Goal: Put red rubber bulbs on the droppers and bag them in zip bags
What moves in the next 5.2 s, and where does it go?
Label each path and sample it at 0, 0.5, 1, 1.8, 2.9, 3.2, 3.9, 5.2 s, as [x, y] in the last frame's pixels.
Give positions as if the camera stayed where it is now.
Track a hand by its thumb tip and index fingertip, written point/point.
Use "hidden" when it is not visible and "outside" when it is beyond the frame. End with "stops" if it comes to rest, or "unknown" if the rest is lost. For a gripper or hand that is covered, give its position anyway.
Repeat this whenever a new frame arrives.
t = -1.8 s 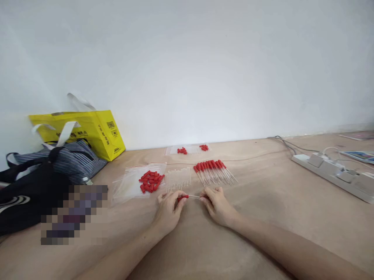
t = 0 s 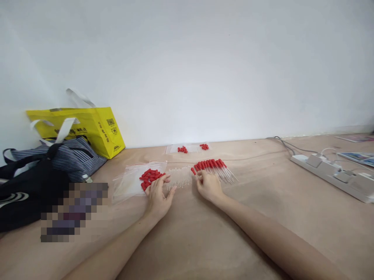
red rubber bulb: hidden hidden hidden [182, 192] [187, 195] [184, 195] [187, 201] [197, 165]
clear glass dropper tube: hidden hidden hidden [212, 185] [198, 196] [196, 199] [199, 200] hidden
left hand: [173, 187]/[170, 177] [166, 184]/[165, 180] [164, 174]/[162, 174] [183, 192]/[185, 193] [186, 197]/[189, 197] [187, 195]/[190, 196] [190, 202]/[192, 203] [176, 190]/[175, 182]
right hand: [199, 180]/[198, 177] [194, 172]/[195, 174] [191, 174]/[192, 175] [217, 190]/[215, 193] [204, 199]/[200, 201] [201, 202]/[197, 205] [205, 201]/[199, 204] [200, 171]/[200, 170]

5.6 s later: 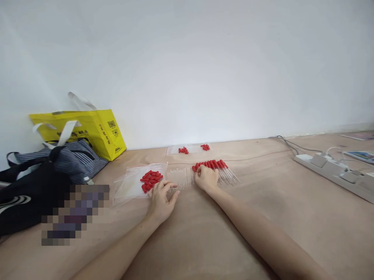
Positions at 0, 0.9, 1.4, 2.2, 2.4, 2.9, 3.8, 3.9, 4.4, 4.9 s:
red rubber bulb: hidden hidden hidden [181, 198] [185, 196] [183, 195] [188, 201] [188, 201] [194, 167] hidden
clear glass dropper tube: hidden hidden [204, 192] [203, 192] [201, 192] [196, 197] [199, 200] [198, 201] [198, 175] hidden
left hand: [177, 192]/[177, 188] [163, 173]/[162, 175] [160, 173]/[162, 174] [184, 198]/[184, 199] [187, 197]/[187, 197] [187, 195]/[189, 197] [191, 202]/[193, 203] [190, 202]/[193, 203] [172, 191]/[170, 182] [165, 172]/[162, 173]
right hand: [199, 173]/[198, 174] [200, 175]/[202, 174] [215, 192]/[213, 194] [207, 191]/[208, 194] [207, 192]/[206, 195] [202, 200]/[198, 204] [202, 200]/[198, 202] [201, 201]/[199, 202] [198, 174]/[198, 173] [192, 174]/[193, 174]

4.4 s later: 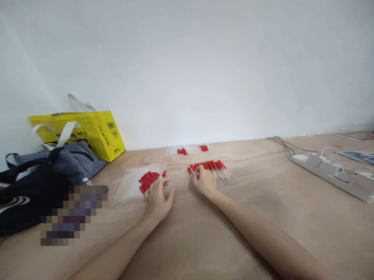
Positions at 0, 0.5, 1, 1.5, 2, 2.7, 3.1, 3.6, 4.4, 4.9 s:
red rubber bulb: [164, 173] [164, 173] [165, 169] [186, 201] [184, 200] [183, 201] [186, 208] [185, 202] [189, 165] [189, 170]
clear glass dropper tube: hidden hidden hidden [211, 185] [197, 200] [196, 204] [197, 206] [195, 203] [193, 173] [192, 176]
left hand: [171, 191]/[169, 182] [164, 173]/[161, 174] [164, 169]/[160, 170] [184, 203]/[190, 201] [187, 202]/[189, 201] [187, 201]/[189, 203] [190, 208]/[191, 211] [189, 203]/[192, 204] [165, 189]/[161, 180] [160, 187]/[155, 187]
right hand: [197, 174]/[197, 173] [191, 174]/[192, 175] [188, 175]/[190, 177] [215, 190]/[206, 183] [204, 203]/[198, 202] [202, 207]/[195, 208] [206, 209]/[196, 209] [201, 205]/[194, 205] [195, 175]/[194, 177] [191, 172]/[194, 171]

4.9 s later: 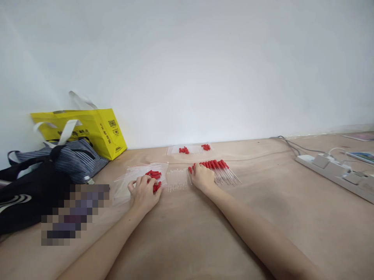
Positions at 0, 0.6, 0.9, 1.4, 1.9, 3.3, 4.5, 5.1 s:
red rubber bulb: hidden [171, 187] [185, 201] [189, 200] [187, 197] [187, 202] hidden hidden
clear glass dropper tube: hidden hidden [204, 193] [203, 194] [200, 198] [197, 203] hidden hidden
red rubber bulb: hidden hidden [164, 189] [164, 189] [164, 189] hidden hidden [184, 203]
left hand: [161, 186]/[156, 186] [170, 189]/[170, 190] [185, 203]/[185, 203] [189, 201]/[190, 202] [189, 198]/[192, 198] [190, 203]/[191, 204] [163, 187]/[168, 182] [181, 205]/[183, 203]
right hand: [193, 171]/[196, 171] [195, 176]/[195, 176] [213, 194]/[215, 195] [210, 194]/[211, 196] [205, 201]/[203, 205] [201, 206]/[197, 207] [186, 176]/[188, 178] [204, 183]/[202, 186]

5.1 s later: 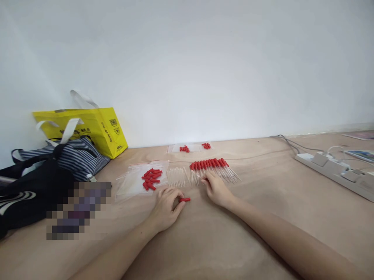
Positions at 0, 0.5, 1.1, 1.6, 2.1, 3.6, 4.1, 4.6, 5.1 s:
clear glass dropper tube: [202, 179] [198, 195] [197, 198] [199, 200] [198, 200] hidden hidden hidden hidden
red rubber bulb: hidden hidden hidden hidden hidden hidden [176, 188] [188, 199] [187, 194]
clear glass dropper tube: hidden hidden hidden hidden hidden hidden [200, 188] [208, 196] [200, 194]
left hand: [183, 202]/[184, 200] [186, 196]/[188, 197] [186, 194]/[188, 196] [189, 202]/[192, 203] [190, 201]/[194, 202] [157, 181]/[158, 181] [177, 189]/[178, 190] [188, 199]/[189, 202] [187, 196]/[189, 196]
right hand: [205, 181]/[203, 184] [210, 198]/[201, 196] [202, 203]/[198, 205] [207, 201]/[200, 203] [202, 202]/[198, 202] [186, 174]/[187, 175] [208, 190]/[207, 190] [213, 195]/[215, 195] [206, 196]/[203, 199]

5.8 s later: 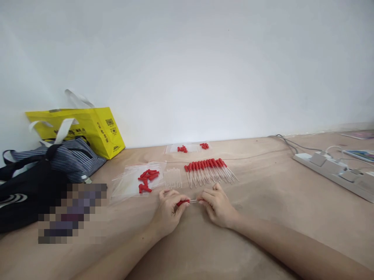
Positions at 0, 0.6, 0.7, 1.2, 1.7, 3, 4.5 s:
red rubber bulb: [183, 202] [184, 200] [182, 199] [186, 169] stops
clear glass dropper tube: [197, 201] [195, 200] [194, 199] [190, 176] hidden [188, 179] [188, 179]
left hand: [187, 203]/[190, 204] [188, 202]/[190, 202] [187, 201]/[188, 201] [156, 185]/[157, 176] [145, 190]/[151, 187] [187, 200]/[189, 199] [186, 201]/[189, 201]
right hand: [203, 201]/[198, 204] [198, 201]/[194, 203] [199, 201]/[195, 202] [192, 180]/[191, 176] [185, 177]/[184, 177] [206, 200]/[200, 199] [199, 202]/[196, 204]

